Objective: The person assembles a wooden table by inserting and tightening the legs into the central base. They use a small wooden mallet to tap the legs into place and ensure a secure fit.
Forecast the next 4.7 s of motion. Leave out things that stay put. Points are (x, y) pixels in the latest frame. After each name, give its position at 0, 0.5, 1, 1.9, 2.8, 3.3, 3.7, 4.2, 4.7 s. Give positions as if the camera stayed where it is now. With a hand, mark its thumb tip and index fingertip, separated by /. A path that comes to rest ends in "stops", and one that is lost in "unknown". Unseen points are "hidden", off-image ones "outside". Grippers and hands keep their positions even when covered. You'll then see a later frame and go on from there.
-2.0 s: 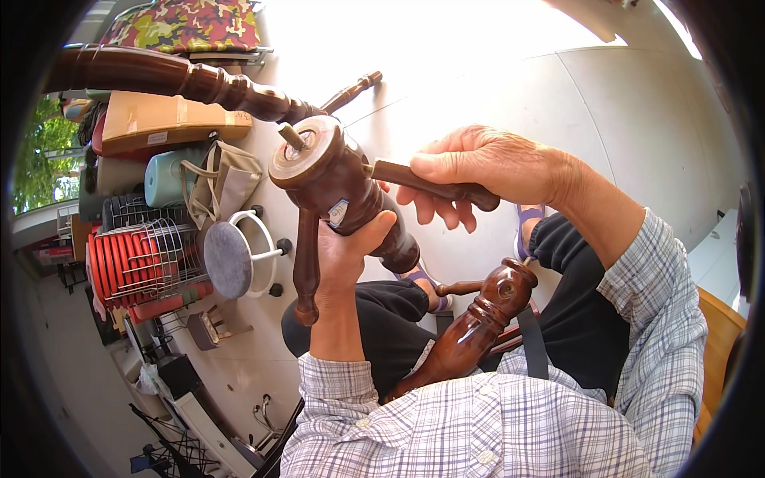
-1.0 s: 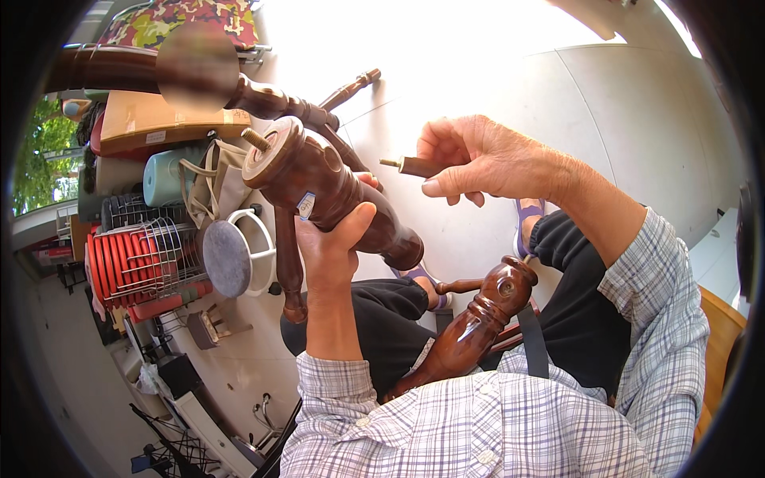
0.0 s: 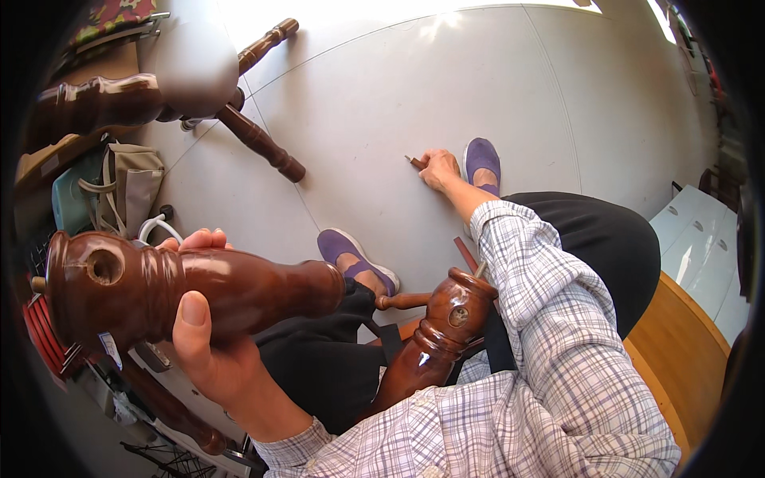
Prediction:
turned wooden post section with sticker: (197, 290) (203, 255) (213, 209) (255, 253) (260, 268) (268, 257) (279, 236) (261, 252) (257, 244)
wooden peg with threaded tip: (165, 404) (192, 349) (258, 288) (353, 371) (343, 309) (340, 252) (318, 163) (351, 259) (310, 185)
left hand: (188, 300)/(169, 235) (238, 246)/(200, 197) (243, 194)/(217, 201) (332, 279)/(266, 198) (318, 278)/(290, 233) (314, 261)/(288, 219) (315, 222)/(281, 186) (309, 240)/(277, 202) (293, 229)/(258, 195)
right hand: (421, 175)/(422, 163) (392, 99)/(397, 108) (212, 323)/(243, 287) (326, 324)/(333, 394) (306, 339)/(358, 338) (307, 289)/(349, 299) (308, 180)/(334, 171) (303, 231)/(327, 287) (286, 216)/(316, 209)

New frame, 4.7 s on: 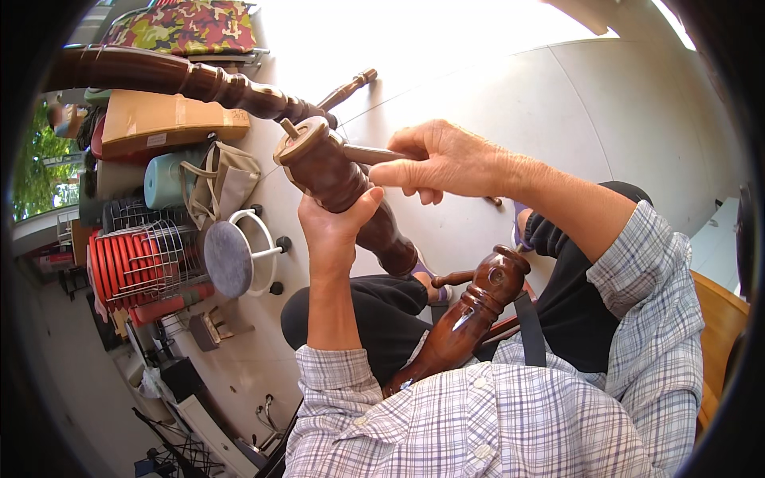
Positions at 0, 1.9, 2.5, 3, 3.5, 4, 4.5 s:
turned wooden post section with sticker: (349, 201) (357, 197) (360, 199) (374, 203) (360, 202) stops
wooden peg with threaded tip: (392, 158) (385, 149) (426, 186) (392, 141) (425, 176) (391, 151) (429, 189)
left hand: (377, 191)/(355, 170) (383, 183)/(360, 167) (397, 206)/(384, 175) (391, 183)/(374, 169) (392, 203)/(375, 170) (384, 191)/(369, 169) (391, 209)/(377, 176)
right hand: (376, 169)/(394, 180) (377, 153)/(388, 144) (391, 195)/(426, 209) (393, 147)/(403, 135) (386, 156)/(408, 203) (375, 161)/(396, 149) (383, 180)/(418, 205)

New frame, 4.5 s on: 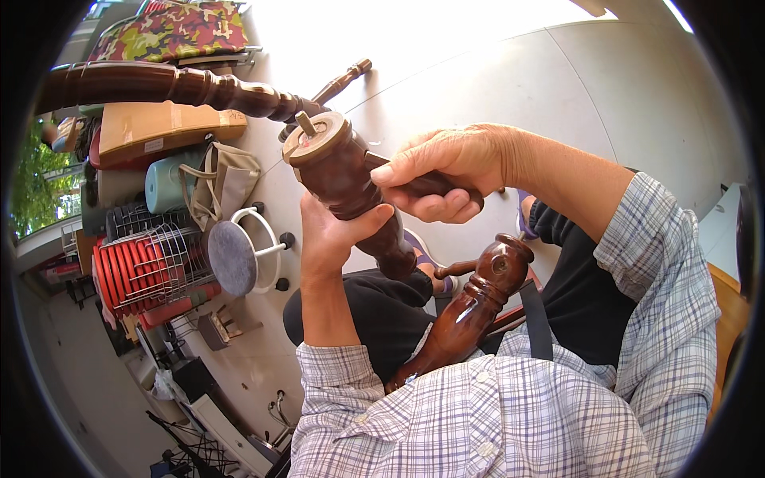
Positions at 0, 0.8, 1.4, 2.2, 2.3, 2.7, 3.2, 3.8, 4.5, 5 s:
wooden peg with threaded tip: (423, 180) (390, 144) (396, 140) (379, 141) (377, 141) (415, 181) (380, 138) (426, 186) (400, 151) (390, 153)
left hand: (386, 202)/(371, 169) (383, 183)/(368, 164) (377, 182)/(362, 158) (364, 179)/(345, 155) (363, 180)/(343, 156) (384, 205)/(368, 170) (377, 177)/(360, 160) (387, 208)/(374, 174) (367, 187)/(353, 164) (371, 196)/(355, 166)
right hand: (375, 173)/(412, 197) (380, 148)/(394, 138) (374, 152)/(393, 149) (363, 147)/(394, 152) (364, 150)/(394, 147) (382, 197)/(415, 216) (379, 140)/(386, 132) (386, 205)/(416, 219) (362, 143)/(380, 166) (374, 174)/(393, 165)

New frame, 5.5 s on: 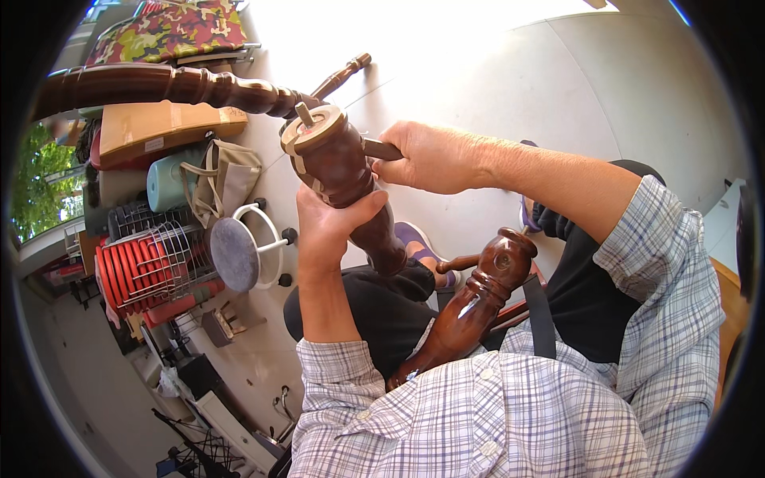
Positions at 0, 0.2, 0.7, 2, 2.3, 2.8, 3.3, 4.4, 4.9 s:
wooden peg with threaded tip: (398, 153) (380, 137) (423, 187) (397, 150) (414, 157) (393, 149) (409, 161) (398, 151) (406, 152)
left hand: (381, 195)/(366, 164) (376, 180)/(361, 159) (385, 213)/(367, 167) (375, 192)/(362, 158) (373, 197)/(358, 157) (369, 194)/(349, 155) (385, 202)/(368, 166) (375, 186)/(360, 159) (380, 195)/(361, 159)
right hand: (374, 174)/(399, 175) (371, 143)/(386, 135) (387, 215)/(430, 220) (384, 172)/(406, 151) (382, 134)/(394, 185) (374, 160)/(394, 151) (385, 182)/(406, 188) (379, 174)/(402, 149) (381, 163)/(394, 165)

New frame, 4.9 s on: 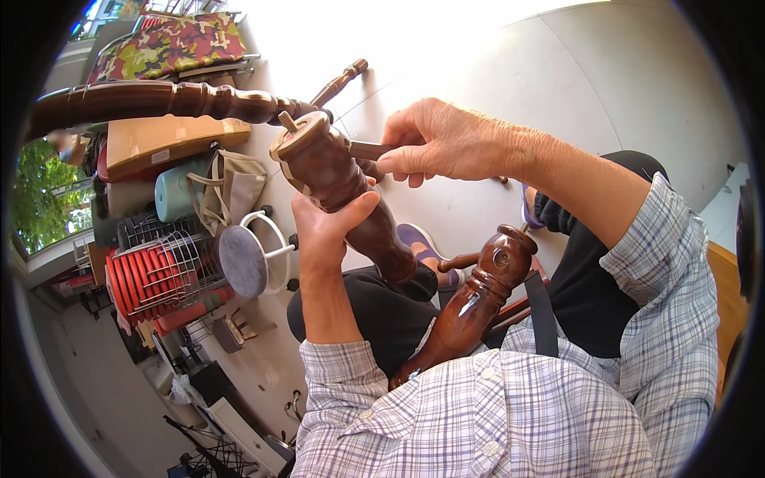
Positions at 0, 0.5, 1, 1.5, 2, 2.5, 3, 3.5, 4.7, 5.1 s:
turned wooden post section with sticker: (345, 198) (322, 213) (297, 226) (306, 222) (296, 225) (301, 225) (302, 219) (306, 216) (298, 224) (297, 225)
wooden peg with threaded tip: (394, 154) (423, 209) (370, 213) (335, 170) (337, 188) (354, 192) (334, 170) (343, 169) (365, 142) (373, 139)
left hand: (372, 198)/(354, 163) (368, 236)/(336, 169) (337, 245)/(299, 187) (324, 219)/(302, 183) (317, 226)/(296, 187) (328, 229)/(301, 186) (323, 218)/(295, 180) (332, 216)/(304, 178) (305, 236)/(285, 178) (289, 241)/(280, 177)
right hand: (369, 166)/(385, 168) (359, 212)/(402, 240) (327, 232)/(362, 244) (328, 193)/(344, 167) (312, 188)/(335, 204) (304, 179)/(341, 222) (316, 199)/(344, 178) (335, 183)/(345, 153) (341, 169)/(361, 173) (345, 177)/(366, 167)

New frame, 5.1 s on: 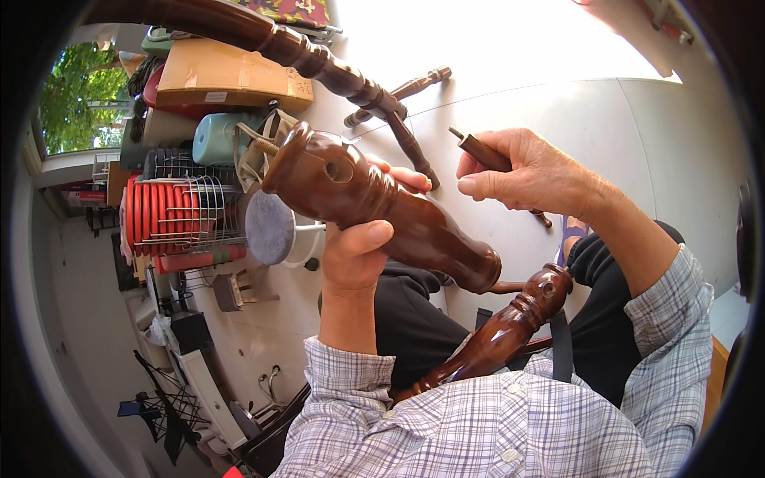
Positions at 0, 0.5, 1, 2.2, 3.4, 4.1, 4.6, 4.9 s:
turned wooden post section with sticker: (382, 212) (419, 195) (440, 174) (496, 213) (523, 212) stops
wooden peg with threaded tip: (488, 155) (452, 173) (452, 166) (496, 188) (573, 309) (572, 307) (556, 313) (549, 309)
glossy turned wooden post section with side pegs: (494, 339) (494, 339) (494, 339) (494, 339) (488, 337) (488, 332) (477, 340) (442, 347)
left hand: (385, 226)/(385, 157) (428, 190)/(421, 158) (411, 183)/(405, 165) (326, 204)/(344, 189) (506, 324)/(499, 313) (501, 352)/(500, 308) (498, 378)/(493, 313) (458, 389)/(462, 315)
right hand: (455, 182)/(468, 178) (421, 239)/(428, 171) (439, 205)/(458, 169) (480, 210)/(501, 195) (571, 286)/(560, 278) (567, 290)/(563, 281) (553, 298)/(544, 288) (545, 298)/(531, 279)

